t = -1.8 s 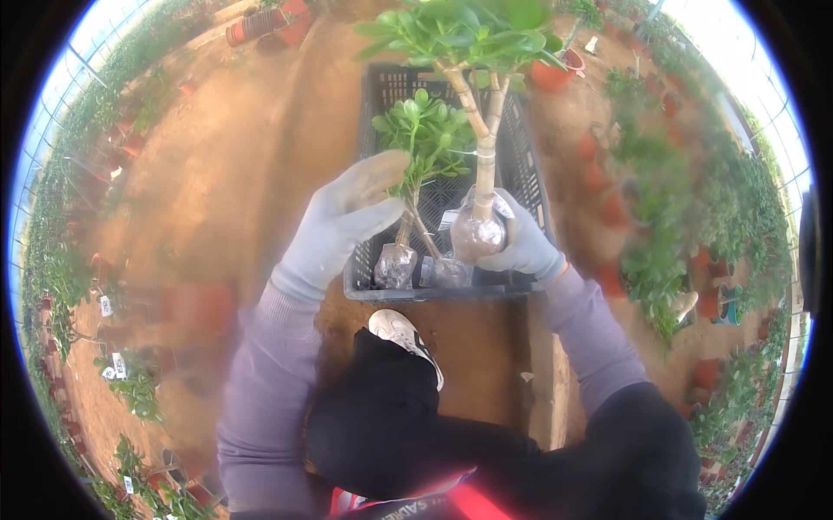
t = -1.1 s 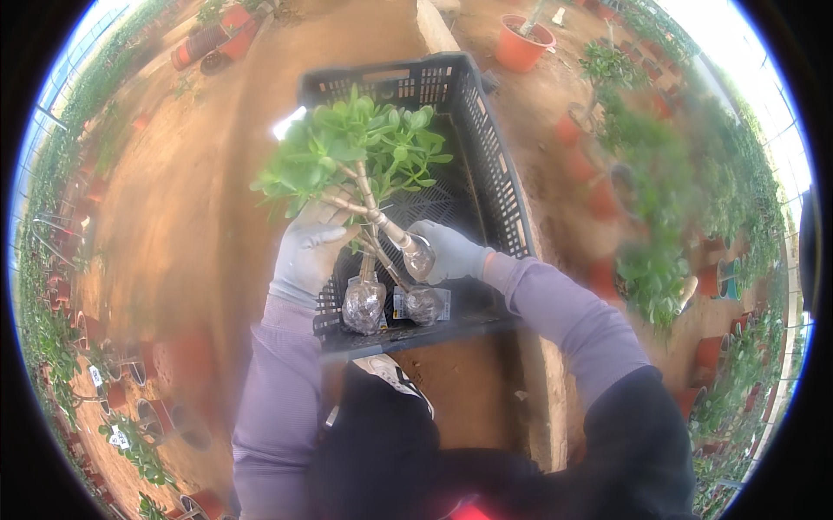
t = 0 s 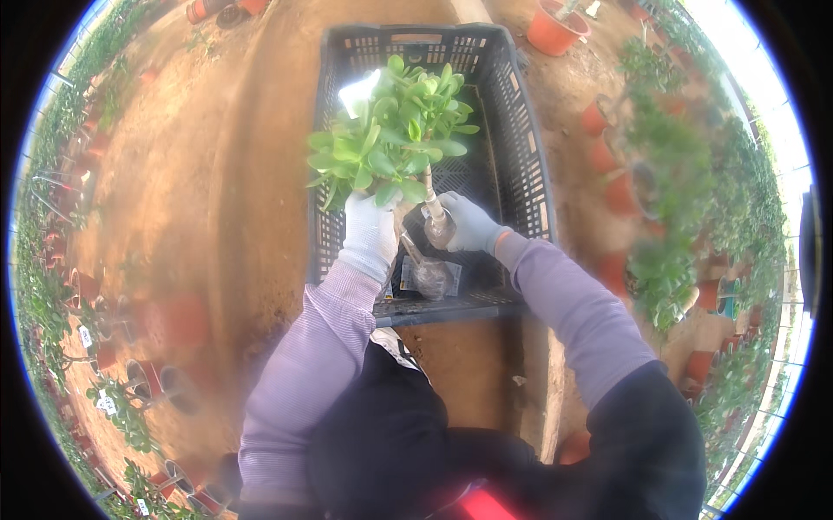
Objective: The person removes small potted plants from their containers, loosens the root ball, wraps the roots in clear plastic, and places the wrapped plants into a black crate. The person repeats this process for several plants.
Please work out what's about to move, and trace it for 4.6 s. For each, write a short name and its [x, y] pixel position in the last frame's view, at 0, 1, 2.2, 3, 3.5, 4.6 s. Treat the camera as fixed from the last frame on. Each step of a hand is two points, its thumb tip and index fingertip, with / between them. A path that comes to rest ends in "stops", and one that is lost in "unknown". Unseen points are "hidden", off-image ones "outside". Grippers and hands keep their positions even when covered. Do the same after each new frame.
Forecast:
jade plant with plastic-wrapped root ball: [388, 162] [389, 201] [392, 215] [417, 184] [487, 137] [474, 170]
white printed shipping label: hidden [464, 171] [470, 183] [451, 200] [416, 234] [416, 234]
left hand: [402, 191]/[397, 168] [386, 221]/[393, 210] [404, 256]/[403, 244] [430, 223]/[422, 220] [481, 160]/[485, 137] [193, 338]/[192, 322]
right hand: [436, 228]/[431, 212] [487, 168]/[476, 170] [489, 214]/[493, 210] [436, 226]/[436, 206] [474, 209]/[474, 204] [493, 171]/[486, 161]

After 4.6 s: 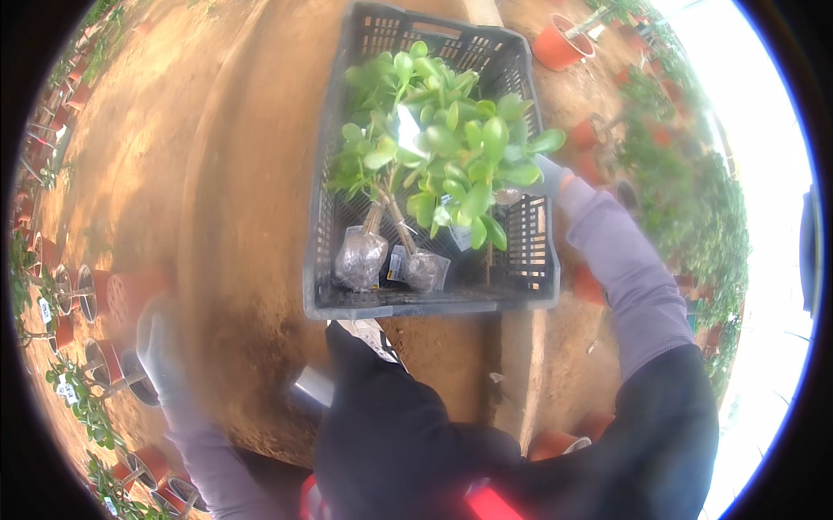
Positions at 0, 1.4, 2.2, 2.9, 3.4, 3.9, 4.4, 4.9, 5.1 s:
jade plant with plastic-wrapped root ball: [475, 166] [534, 180] [561, 233] [564, 245] [504, 235] [477, 218] [493, 223] stops
white printed shipping label: [461, 235] [461, 235] [461, 221] [473, 195] [471, 175] stops
left hand: [161, 318]/[160, 299] [289, 207]/[315, 187] [442, 209]/[445, 206] [450, 192]/[447, 195] [464, 172]/[461, 169] [263, 189]/[273, 169] [189, 327]/[195, 306] [206, 341]/[215, 326] [219, 340]/[221, 325]
right hand: [493, 170]/[487, 160] [545, 173]/[537, 170] [547, 175]/[546, 181] [542, 184]/[549, 193] [498, 190]/[496, 188] [489, 180]/[482, 183] [494, 189]/[492, 188] [490, 177]/[488, 176] [491, 174]/[487, 174]

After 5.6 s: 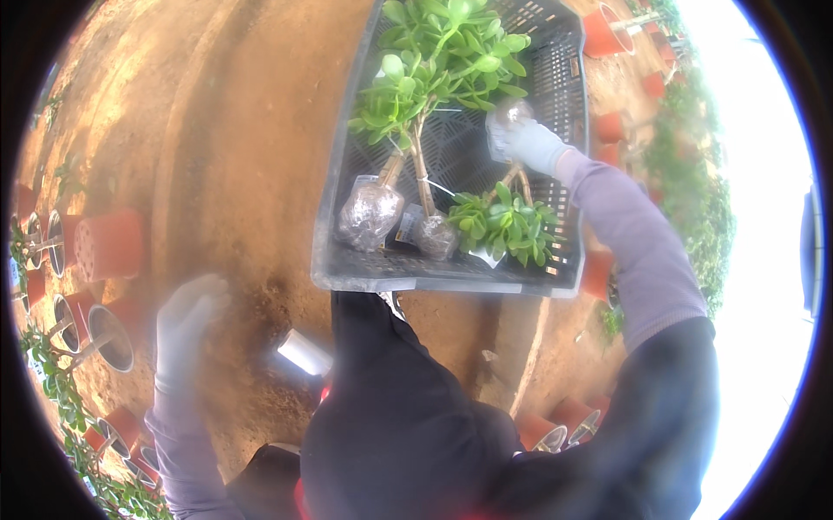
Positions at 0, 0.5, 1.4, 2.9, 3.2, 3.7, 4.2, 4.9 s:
jade plant with plastic-wrapped root ball: [508, 198] [507, 198] [504, 199] [507, 191] [517, 183] [510, 185] [513, 189] [498, 176]
left hand: [208, 295]/[213, 278] [209, 290]/[216, 273] [313, 241]/[325, 197] [490, 160]/[486, 143] [518, 163]/[509, 138] [522, 159]/[513, 134] [517, 187]/[514, 181] [356, 221]/[379, 191]
right hand: [513, 144]/[510, 138] [519, 157]/[507, 151] [518, 142]/[533, 147] [500, 114]/[536, 110] [509, 112]/[518, 125] [526, 130]/[505, 139] [511, 142]/[515, 150] [507, 123]/[506, 122]

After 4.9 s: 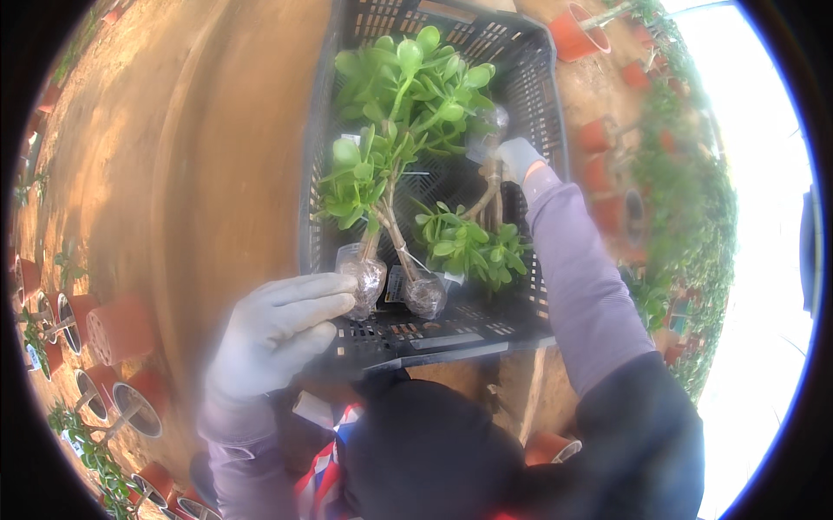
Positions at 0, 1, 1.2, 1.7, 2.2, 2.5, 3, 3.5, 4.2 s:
jade plant with forked trunk and soil root ball: hidden hidden hidden hidden outside outside outside outside [205, 501]
terracotta-colored plastic pot: hidden hidden hidden hidden outside outside outside outside [254, 482]
white printed shipping label: hidden hidden hidden hidden outside outside outside outside [248, 457]
left hand: [330, 329]/[347, 299] [231, 389]/[232, 355] [216, 472]/[211, 444] outside outside outside outside outside [271, 475]/[260, 464]
right hand: [486, 155]/[485, 153] [494, 134]/[508, 143] [465, 90]/[471, 82] [132, 471]/[117, 452] [246, 422]/[246, 412] [210, 440]/[210, 429] [249, 383]/[251, 368] [237, 493]/[243, 485] [238, 339]/[254, 348]

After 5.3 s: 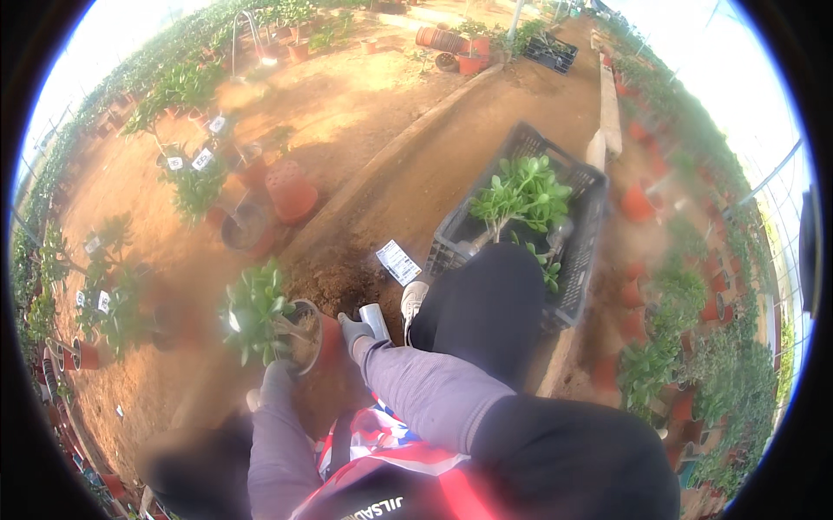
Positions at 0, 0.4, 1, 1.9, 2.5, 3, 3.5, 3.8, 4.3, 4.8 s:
jade plant with forked trunk and soil root ball: [271, 318] [268, 325] [254, 335] [227, 344] [238, 328] [226, 304] [224, 301] [225, 309] [231, 322] [224, 311]
terracotta-colored plastic pot: [321, 339] [328, 347] [327, 347] [274, 305] [306, 249] [282, 177] [286, 190] stops
left hand: [291, 358]/[296, 350] [303, 350]/[300, 338] [300, 360]/[299, 356] [280, 298]/[291, 289] [275, 315]/[286, 301] [278, 309]/[293, 299] [281, 300]/[295, 292] [278, 304]/[287, 297] [272, 322]/[280, 324] [269, 310]/[278, 310]
right hand: [351, 305]/[340, 320] [370, 328]/[371, 343] [360, 313]/[361, 323] [294, 295]/[305, 253] [319, 232]/[336, 189] [281, 171]/[284, 144] [296, 291]/[297, 273] [298, 298]/[300, 287] [298, 309]/[306, 298] [287, 331]/[289, 287]

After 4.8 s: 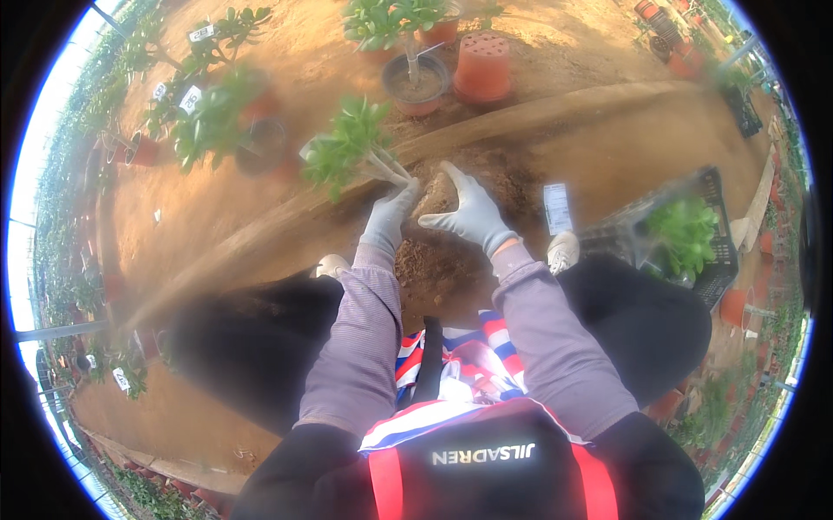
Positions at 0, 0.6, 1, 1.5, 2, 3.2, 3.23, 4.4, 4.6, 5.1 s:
jade plant with forked trunk and soil root ball: [375, 162] [386, 168] [374, 154] [377, 163] [379, 148] [376, 137] [374, 135] [394, 118] [388, 129] [385, 131]
left hand: [409, 180]/[414, 183] [414, 199]/[417, 194] [411, 175]/[414, 175] [405, 192]/[413, 189] [414, 179]/[414, 176] [404, 171]/[413, 165] [406, 173]/[414, 166] [414, 177]/[418, 162] [413, 184]/[422, 168] [412, 186]/[413, 172]
right hand: [428, 216]/[450, 168] [440, 187]/[452, 179] [430, 226]/[444, 170] [417, 202]/[436, 179] [442, 181]/[457, 150] [427, 189]/[427, 166] [426, 188]/[426, 166] [431, 198]/[431, 164] [452, 185]/[448, 168] [509, 246]/[515, 241]

